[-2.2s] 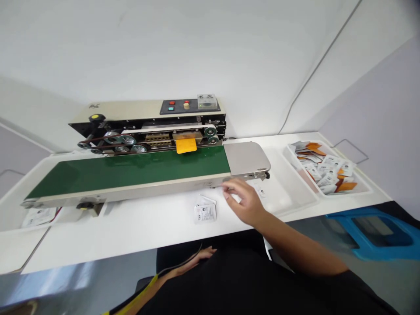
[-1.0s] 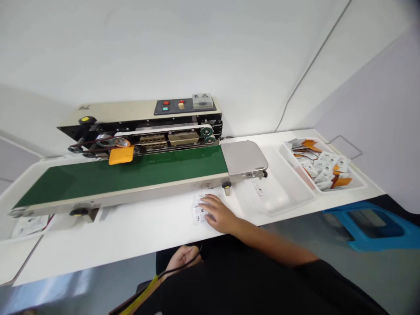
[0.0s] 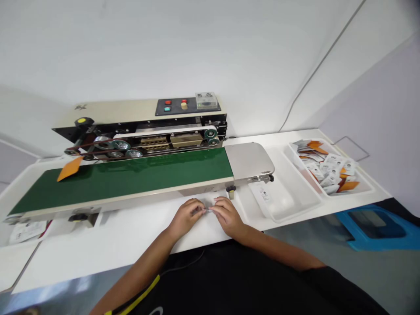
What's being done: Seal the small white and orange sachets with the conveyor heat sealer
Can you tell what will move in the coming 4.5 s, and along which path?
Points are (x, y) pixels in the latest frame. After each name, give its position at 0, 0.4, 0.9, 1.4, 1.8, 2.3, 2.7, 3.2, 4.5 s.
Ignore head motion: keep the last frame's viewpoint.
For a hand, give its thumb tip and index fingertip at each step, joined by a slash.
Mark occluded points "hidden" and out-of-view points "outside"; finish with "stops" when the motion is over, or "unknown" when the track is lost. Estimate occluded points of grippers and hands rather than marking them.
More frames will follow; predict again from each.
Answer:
small white sachet: (207, 208) (215, 198) (227, 143) (200, 147) (200, 147) (200, 147) (200, 147) (200, 147) hidden
small white sachet: (210, 212) (210, 212) (208, 214) (206, 216) (206, 210) (237, 138) (216, 142) (193, 148) (193, 148)
left hand: (206, 210)/(205, 211) (199, 203)/(201, 202) (210, 230)/(217, 213) (202, 215)/(207, 215) (197, 209)/(197, 208) (196, 207)/(198, 206) stops
right hand: (216, 211)/(207, 208) (221, 199)/(220, 200) (233, 146)/(229, 143) (214, 185)/(209, 174) (213, 208)/(212, 213) (240, 147)/(236, 140) (221, 148)/(220, 143) (269, 151)/(267, 144) (337, 146)/(340, 142)

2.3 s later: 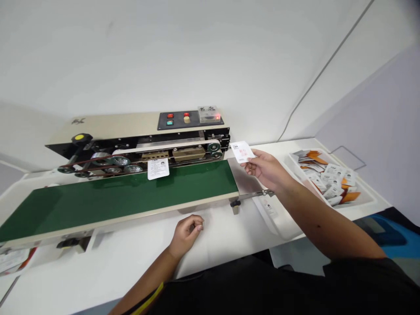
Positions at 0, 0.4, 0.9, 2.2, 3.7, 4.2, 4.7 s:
small white sachet: (242, 151) (220, 155) (196, 161) (196, 161) (196, 161) hidden hidden
bunch of white sachets: hidden hidden hidden (351, 159) hidden hidden (270, 231)
right hand: (246, 161)/(242, 154) (226, 161)/(224, 156) (276, 165)/(273, 158) (340, 158)/(343, 154) unknown

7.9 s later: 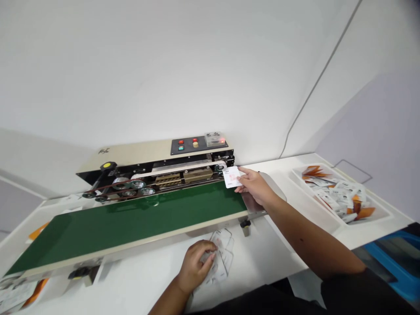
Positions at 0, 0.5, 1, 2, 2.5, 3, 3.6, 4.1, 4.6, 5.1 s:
small white sachet: (232, 177) (97, 209) (97, 209) (97, 209) (97, 209) (97, 209) hidden hidden hidden hidden
small white sachet: hidden hidden hidden (219, 245) (218, 247) (213, 257) (238, 182) (221, 177) (56, 218) (56, 218)
small white sachet: hidden hidden hidden (226, 267) (226, 267) (226, 267) (226, 267) (226, 267) (222, 257) (219, 248)
left hand: (212, 253)/(215, 252) (203, 247)/(208, 250) (204, 245)/(207, 251) (207, 260)/(211, 241) (208, 262)/(210, 241) (205, 252)/(211, 240) (203, 248)/(205, 238) (207, 249)/(210, 250) (201, 246)/(209, 249) (215, 267)/(216, 245)
right hand: (236, 178)/(236, 168) (231, 261)/(217, 261) (223, 280)/(211, 259) (227, 249)/(219, 246) (231, 244)/(225, 246) (226, 254)/(219, 241) (247, 190)/(245, 173) (234, 180)/(234, 169) (231, 283)/(213, 273) (232, 250)/(223, 251)

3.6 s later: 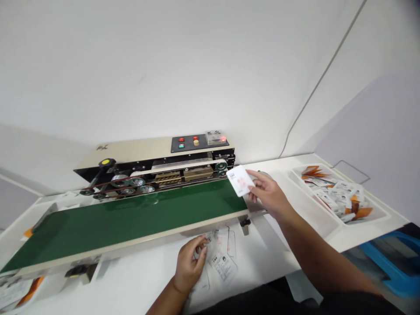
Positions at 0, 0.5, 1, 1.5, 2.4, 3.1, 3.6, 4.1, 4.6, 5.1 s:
small white sachet: (240, 180) (223, 176) (54, 215) (54, 215) (54, 215) (54, 215) (54, 215) hidden hidden hidden
small white sachet: (225, 267) (225, 267) (222, 257) (219, 247) (219, 249) (249, 170) (227, 175) (206, 181) stops
left hand: (203, 248)/(205, 237) (206, 248)/(210, 249) (201, 245)/(208, 248) (215, 266)/(216, 244) (207, 247)/(211, 244) (205, 252)/(208, 250) (205, 252)/(208, 255) (201, 250)/(205, 254) (202, 249)/(206, 252) (216, 258)/(215, 245)
right hand: (248, 189)/(245, 172) (235, 180)/(234, 168) (230, 283)/(213, 272) (232, 249)/(223, 251) (229, 250)/(220, 245) (251, 176)/(250, 169) (230, 179)/(228, 171) (226, 248)/(213, 238) (220, 256)/(212, 250) (227, 247)/(221, 250)

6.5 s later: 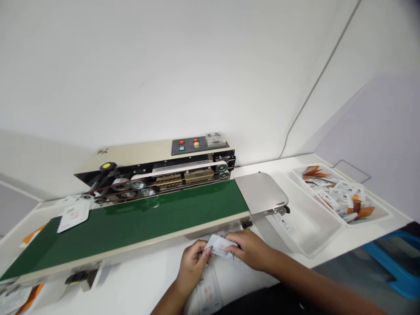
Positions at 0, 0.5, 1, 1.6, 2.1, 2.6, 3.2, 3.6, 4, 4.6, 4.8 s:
small white sachet: (220, 246) (242, 172) (222, 177) (62, 219) (62, 219) (62, 219) (62, 219) (62, 219) (62, 219) hidden hidden
small white sachet: hidden (225, 244) (225, 244) (223, 246) (221, 247) (221, 261) (242, 185) (226, 178) (179, 190) stops
left hand: (210, 249)/(211, 253) (210, 255)/(214, 246) (211, 258)/(214, 255) (206, 252)/(209, 254) (214, 257)/(214, 247) (210, 255)/(218, 248) (213, 258)/(219, 253) (213, 257)/(220, 252) (211, 255)/(217, 251) (211, 251)/(216, 251) (216, 256)/(218, 250)
right hand: (227, 250)/(224, 247) (249, 174)/(245, 171) (239, 180)/(238, 172) (230, 266)/(217, 242) (236, 249)/(225, 250) (226, 248)/(224, 235) (249, 183)/(252, 184) (234, 175)/(236, 175) (237, 230)/(223, 234) (242, 261)/(228, 255) (238, 252)/(226, 252)

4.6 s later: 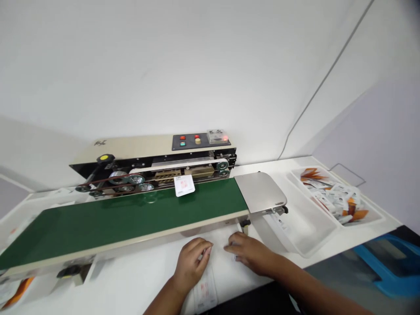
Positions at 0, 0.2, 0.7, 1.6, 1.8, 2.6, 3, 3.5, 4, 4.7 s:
small white sachet: (233, 255) (232, 254) (215, 240) (232, 207) (244, 175) (209, 181) stops
small white sachet: (205, 291) (205, 291) (205, 291) (205, 291) (205, 291) (205, 291) (206, 291) (214, 247) (214, 242) (244, 192)
left hand: (208, 248)/(213, 248) (213, 253)/(215, 248) (209, 247)/(208, 253) (205, 246)/(206, 253) (206, 248)/(208, 252) (197, 244)/(203, 250) (190, 246)/(200, 250) (212, 256)/(213, 237) (220, 263)/(222, 250) (228, 306)/(238, 279)
right hand: (238, 259)/(224, 253) (235, 250)/(223, 249) (220, 246)/(218, 244) (240, 210)/(240, 213) (251, 182)/(247, 177) (219, 282)/(204, 276) (214, 309)/(196, 287) (218, 252)/(210, 231) (220, 246)/(220, 247) (249, 194)/(245, 192)

